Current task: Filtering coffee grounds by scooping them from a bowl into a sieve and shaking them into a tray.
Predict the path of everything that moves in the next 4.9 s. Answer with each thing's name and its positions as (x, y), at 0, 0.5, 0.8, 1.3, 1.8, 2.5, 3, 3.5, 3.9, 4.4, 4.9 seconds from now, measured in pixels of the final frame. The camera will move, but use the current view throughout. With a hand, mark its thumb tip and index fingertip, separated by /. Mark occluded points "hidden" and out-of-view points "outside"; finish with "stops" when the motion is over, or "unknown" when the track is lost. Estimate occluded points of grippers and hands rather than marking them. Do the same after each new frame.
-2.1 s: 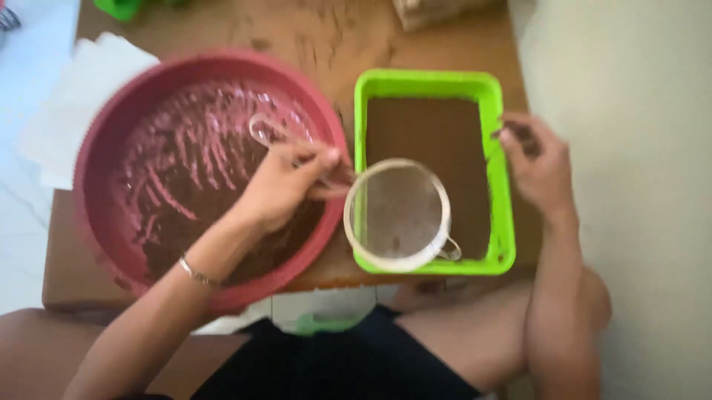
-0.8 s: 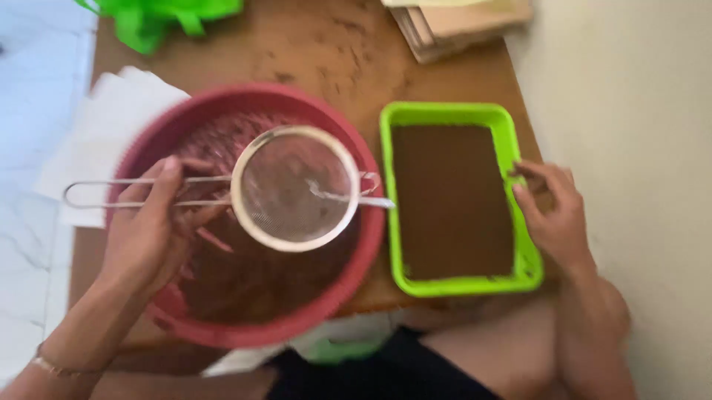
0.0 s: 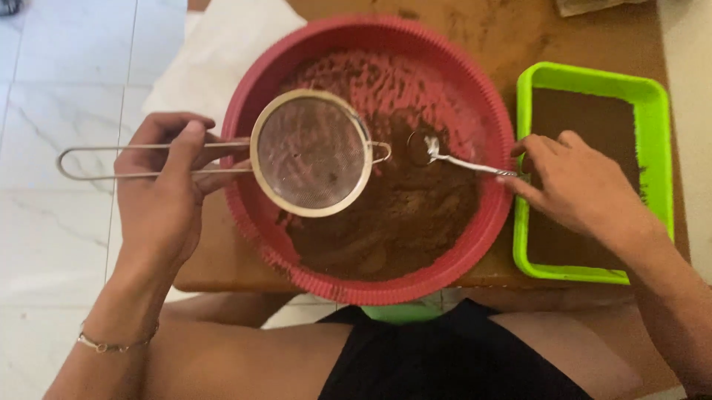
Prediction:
metal mesh sieve: (308, 153) (298, 138) (306, 156) (315, 155) (350, 183) (315, 137) (317, 137) (335, 164) (328, 167) (326, 149) (327, 162)
metal spoon: (458, 162) (486, 136) (493, 154) (482, 172) (408, 178) (478, 120) (462, 177) (404, 165) (399, 173) (404, 130) (402, 168)
left hand: (197, 131)/(204, 124) (179, 121)/(177, 115) (189, 122)/(191, 120) (212, 120)/(216, 115) (240, 135)/(251, 132) (184, 108)/(198, 96) (186, 110)/(194, 106) (244, 123)/(252, 114) (228, 118)/(245, 110) (217, 113)/(233, 110) (224, 121)/(239, 116)
right hand: (507, 180)/(528, 157) (544, 137)/(554, 140) (557, 163)/(551, 157) (541, 161)/(531, 183) (478, 190)/(467, 178) (540, 130)/(533, 124) (533, 175)/(517, 179) (476, 181)/(464, 167) (473, 180)/(459, 187) (481, 148)/(467, 147) (475, 179)/(455, 175)

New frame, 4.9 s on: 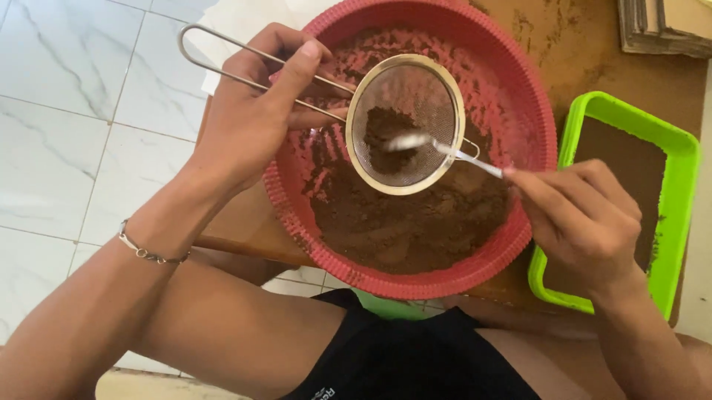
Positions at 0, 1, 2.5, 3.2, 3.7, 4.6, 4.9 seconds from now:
metal mesh sieve: (402, 123) (406, 128) (414, 156) (453, 163) (445, 161) (507, 160) (524, 180)
metal spoon: (454, 153) (517, 163) (470, 200) (502, 183) (522, 187) stops
left hand: (317, 54)/(325, 56) (298, 35)/(317, 55) (292, 27)/(327, 60) (333, 56)/(366, 86) (323, 51)/(362, 97) (367, 93)/(400, 118) (408, 154)/(427, 158)
right hand: (524, 178)/(510, 169) (577, 183)/(558, 174) (480, 199)/(469, 198) (520, 188)/(503, 187) (548, 252)/(537, 209) (660, 251)/(674, 216) (661, 248)/(665, 218)

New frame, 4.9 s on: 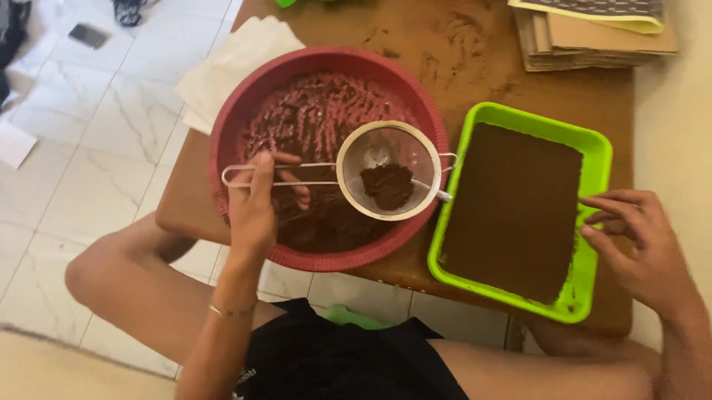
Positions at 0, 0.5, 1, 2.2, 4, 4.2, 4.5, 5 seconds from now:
metal mesh sieve: (386, 171) (399, 165) (372, 161) (472, 211) (460, 236) (456, 238) (458, 238) (452, 246)
left hand: (264, 154)/(296, 158) (276, 176)/(309, 169) (265, 180)/(290, 175) (366, 202)/(382, 198) (343, 186)/(375, 203) (341, 186)/(375, 205) (346, 189)/(378, 208) (339, 184)/(371, 205)
right hand: (587, 237)/(587, 206) (587, 237)/(589, 211) (606, 244)/(616, 221) (640, 236)/(656, 210) unknown

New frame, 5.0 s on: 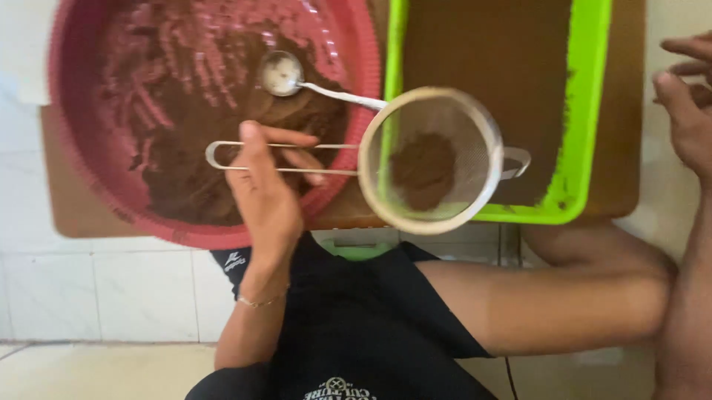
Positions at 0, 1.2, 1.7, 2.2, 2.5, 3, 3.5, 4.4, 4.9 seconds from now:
metal mesh sieve: (427, 161) (414, 162) (417, 154) (466, 155) (496, 129) (523, 132) (525, 143) (538, 125) (540, 99)
left hand: (246, 130)/(307, 141) (235, 115)/(297, 132) (231, 107)/(293, 121) (285, 79)/(340, 101) (316, 70)/(370, 91) (361, 56)/(406, 86) (375, 59)/(418, 90) (400, 84)/(423, 78) (387, 90)/(406, 94)
right hand: (662, 81)/(670, 48) (647, 75)/(656, 35) (646, 74)/(654, 35) (644, 79)/(663, 36) (647, 72)/(658, 48) (637, 72)/(650, 45) (632, 68)/(645, 43) (609, 77)/(602, 61) (611, 81)/(605, 62)

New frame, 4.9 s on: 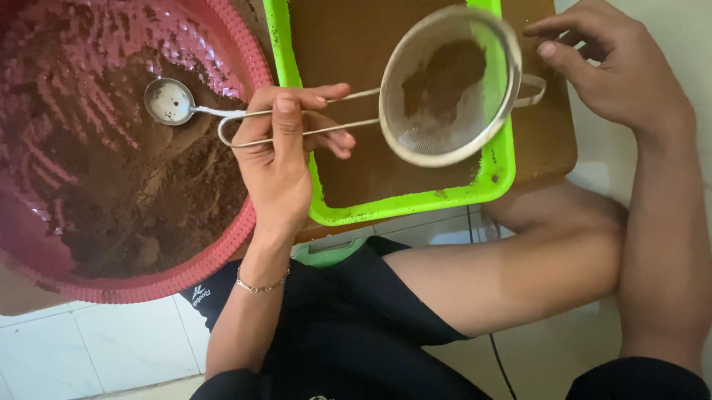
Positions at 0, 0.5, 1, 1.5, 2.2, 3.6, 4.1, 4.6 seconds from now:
metal mesh sieve: (447, 88) (456, 109) (462, 128) (470, 140) (481, 142) (432, 6) outside outside
left hand: (286, 102)/(316, 101) (285, 105)/(315, 113) (298, 115)/(325, 126) (303, 115)/(333, 124) (305, 112)/(339, 124) outside outside outside
right hand: (544, 52)/(536, 34) (540, 53)/(533, 31) (539, 52)/(533, 27) (539, 54)/(533, 27) (539, 60)/(534, 31) (556, 52)/(552, 24) (573, 48)/(568, 19) (575, 48)/(569, 19)

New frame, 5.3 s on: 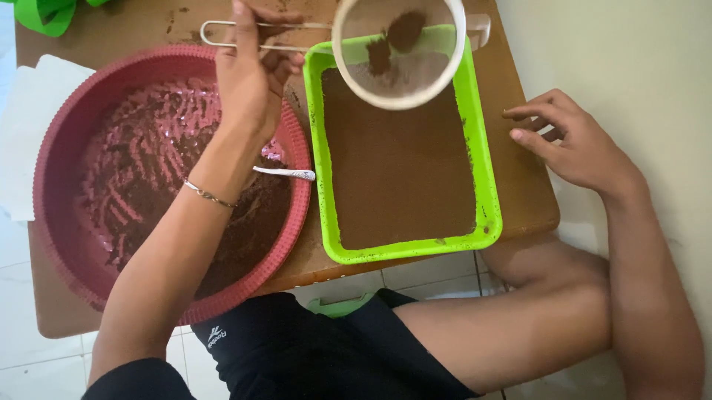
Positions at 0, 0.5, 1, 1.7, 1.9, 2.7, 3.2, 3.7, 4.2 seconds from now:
metal mesh sieve: (396, 44) (394, 46) (405, 63) (411, 65) (413, 66) (434, 104) (426, 110) stops
left hand: (243, 8)/(277, 19) (236, 7)/(271, 22) outside/(293, 18) outside/(307, 17) (274, 3)/(306, 23) (307, 30)/(337, 52) (314, 36)/(346, 57) (304, 42)/(339, 62) (310, 41)/(343, 63)
right hand: (516, 137)/(509, 119) (520, 138)/(512, 117) (517, 140)/(509, 120) (518, 141)/(510, 122) (517, 142)/(510, 122) (441, 126)/(435, 107) (436, 135)/(436, 122) (447, 128)/(439, 112) (443, 138)/(435, 127)

